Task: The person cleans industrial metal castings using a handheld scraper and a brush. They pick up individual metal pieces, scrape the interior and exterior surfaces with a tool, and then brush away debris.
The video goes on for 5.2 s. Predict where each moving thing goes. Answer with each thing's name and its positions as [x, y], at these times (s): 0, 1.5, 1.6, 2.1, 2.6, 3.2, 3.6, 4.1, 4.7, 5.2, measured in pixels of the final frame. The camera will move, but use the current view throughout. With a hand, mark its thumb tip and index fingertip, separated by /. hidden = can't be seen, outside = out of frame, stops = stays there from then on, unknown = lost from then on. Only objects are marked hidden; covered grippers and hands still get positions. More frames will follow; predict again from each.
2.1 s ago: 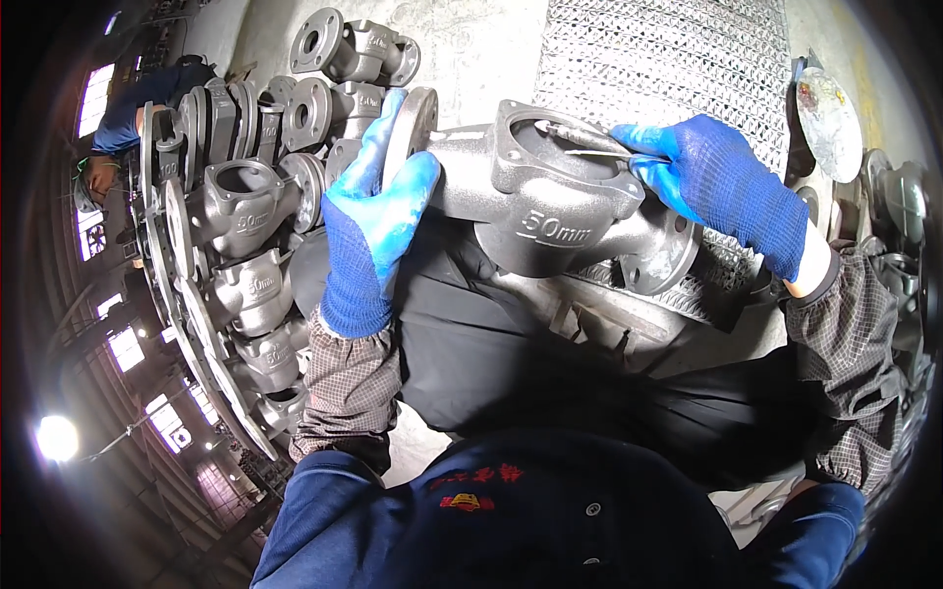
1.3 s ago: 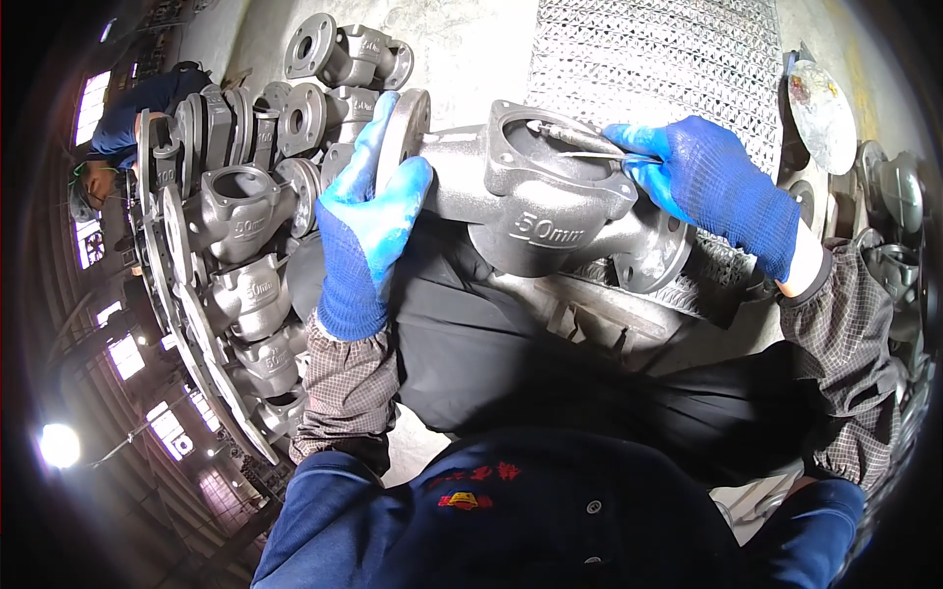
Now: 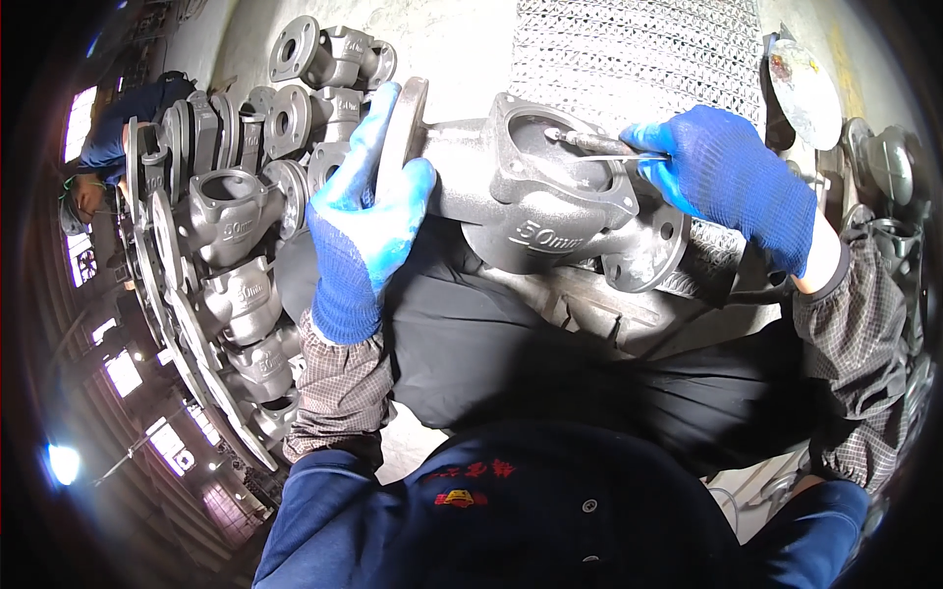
grey 50mm flanged valve casting: [536, 188] [537, 189] [531, 190] [531, 190] [547, 192] [548, 210] [596, 178] [569, 143] [613, 143] [619, 153]
pencil grinder with black hose: [601, 144] [592, 146] [586, 144] [581, 145] [596, 145] [696, 196] [733, 144] [686, 211] [723, 196] [726, 191]
thin flat metal scraper: [616, 158] [610, 139] [604, 139] [601, 137] [616, 134] [723, 223] [759, 160] [729, 160] [777, 226] [779, 223]
left hand: [419, 164]/[390, 98] [420, 169]/[390, 100] [418, 169]/[388, 102] [416, 168]/[390, 103] [430, 161]/[398, 91] [415, 178]/[435, 126] [511, 165]/[474, 55] [437, 141]/[457, 98] [534, 113]/[450, 41] [558, 151]/[450, 53]
right hand: [649, 159]/[648, 157] [638, 147]/[624, 134] [638, 147]/[623, 135] [630, 144]/[612, 132] [642, 145]/[640, 133] [698, 221]/[689, 214] [724, 156]/[711, 167] [703, 160]/[689, 160] [741, 231]/[708, 228] [752, 227]/[714, 223]

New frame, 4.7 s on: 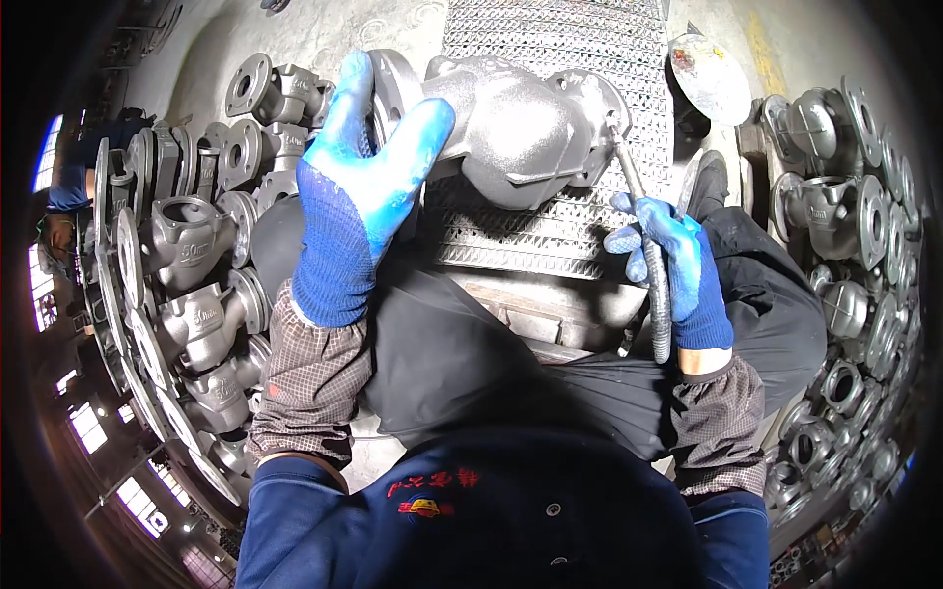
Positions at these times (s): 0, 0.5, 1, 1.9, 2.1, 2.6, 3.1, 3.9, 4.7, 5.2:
grey 50mm flanged valve casting: [508, 130] [513, 136] [510, 137] [456, 134] [444, 147] [458, 130] [432, 125] [453, 71] [473, 102] [450, 108]
pencil grinder with black hose: [629, 174] [637, 172] [670, 169] [605, 100] [602, 96] [605, 103] [576, 68] [390, 80] [328, 162] [639, 73]
thin flat metal scraper: [687, 188] [689, 186] [708, 174] [648, 108] [648, 104] [646, 107] [626, 86] hidden [357, 194] hidden
left hand: [438, 111]/[375, 64] [460, 140]/[375, 72] [445, 127]/[397, 61] [388, 138]/[321, 88] [352, 126]/[328, 84] [372, 103]/[326, 57] [319, 120]/[324, 102] [293, 90]/[334, 53] [320, 111]/[362, 44] [373, 95]/[334, 49]
right hand: [651, 199]/[622, 206] [662, 195]/[627, 202] [692, 181]/[658, 186] [608, 112]/[588, 115] [607, 109]/[586, 110] [608, 117]/[590, 116] [583, 90]/[570, 94] [439, 130]/[413, 121] [372, 188]/[402, 188] [647, 114]/[666, 122]

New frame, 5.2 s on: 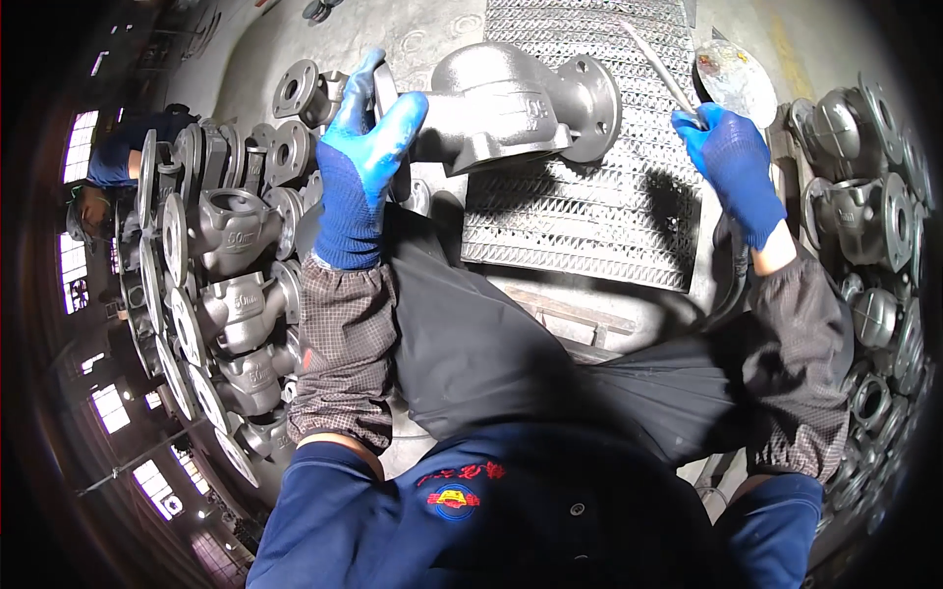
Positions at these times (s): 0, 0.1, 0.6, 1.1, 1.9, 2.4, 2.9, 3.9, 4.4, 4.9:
grey 50mm flanged valve casting: [494, 109] [499, 106] [496, 109] [495, 115] [493, 115] [534, 118] [562, 146] [611, 193] [590, 193] [599, 178]
thin flat metal scraper: hidden hidden hidden hidden hidden hidden [663, 25] [728, 97] [747, 181] [758, 168]
left hand: [424, 94]/[386, 52] [419, 101]/[386, 66] [400, 120]/[370, 76] [399, 136]/[375, 87] [398, 132]/[378, 108] [456, 144]/[429, 67] [542, 230]/[568, 163] [609, 159]/[605, 145] [578, 102]/[591, 83] [488, 123]/[510, 134]
right hand: [680, 119]/[699, 127] [683, 112]/[703, 122] [662, 62]/[676, 68] [618, 93]/[619, 86] [607, 73]/[609, 67] [673, 104]/[668, 99] [612, 60]/[604, 93] [711, 118]/[686, 111] [718, 180]/[709, 156] [716, 173]/[709, 156]

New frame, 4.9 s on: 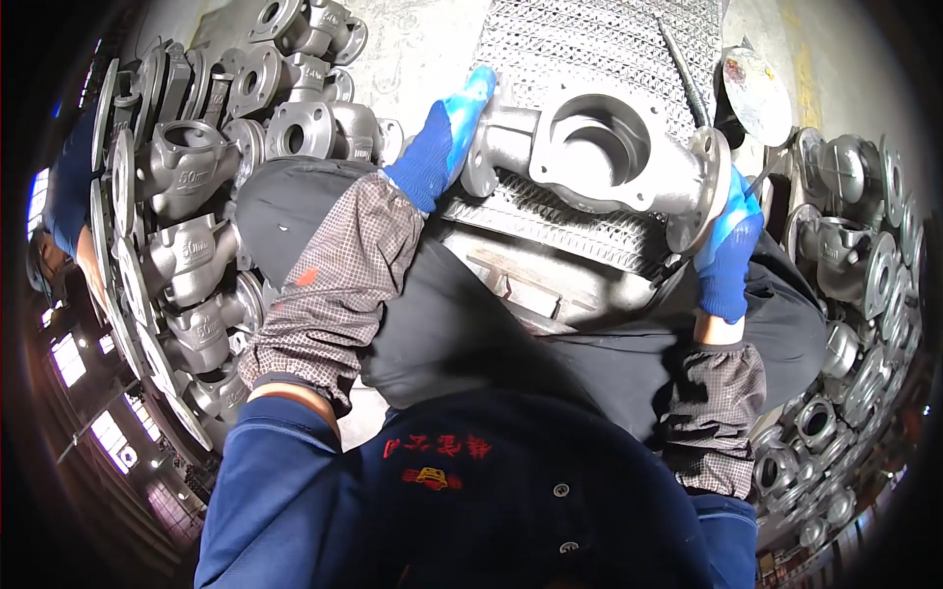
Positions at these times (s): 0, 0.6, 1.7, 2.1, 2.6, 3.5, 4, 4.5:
grey 50mm flanged valve casting: [592, 152] [601, 117] [566, 131] [540, 120] [538, 118] [523, 116] [561, 138] [586, 158]
thin flat metal scraper: [759, 181] [760, 151] [717, 135] [689, 161] [724, 152] [724, 135] [770, 162] [724, 280]
left hand: [482, 72]/[501, 87] [494, 35]/[512, 40] [515, 143]/[509, 37] [455, 72]/[421, 20] [452, 60]/[449, 10] [396, 50]/[401, 38] [437, 74]/[455, 94] [478, 96]/[502, 118]
right hand: [716, 175]/[711, 155] [739, 132]/[715, 122] [649, 152]/[648, 142] [670, 155]/[639, 157] [710, 139]/[670, 129] [691, 123]/[656, 129] [771, 163]/[700, 149] [777, 186]/[745, 169]

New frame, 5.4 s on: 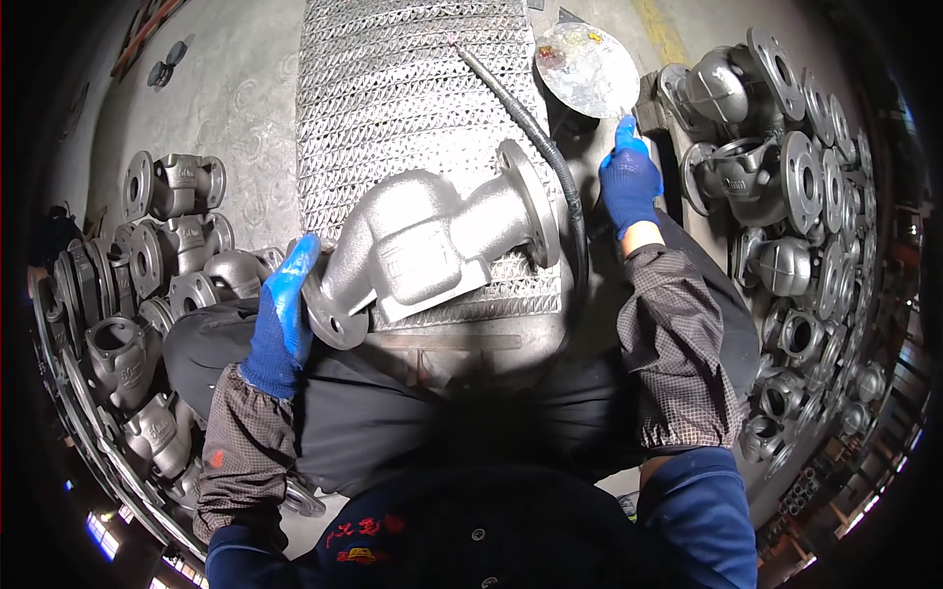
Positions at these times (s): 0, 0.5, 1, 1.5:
right hand: [614, 150]/[626, 121] [619, 150]/[624, 131] [619, 147]/[619, 124] [686, 127]/[672, 104]

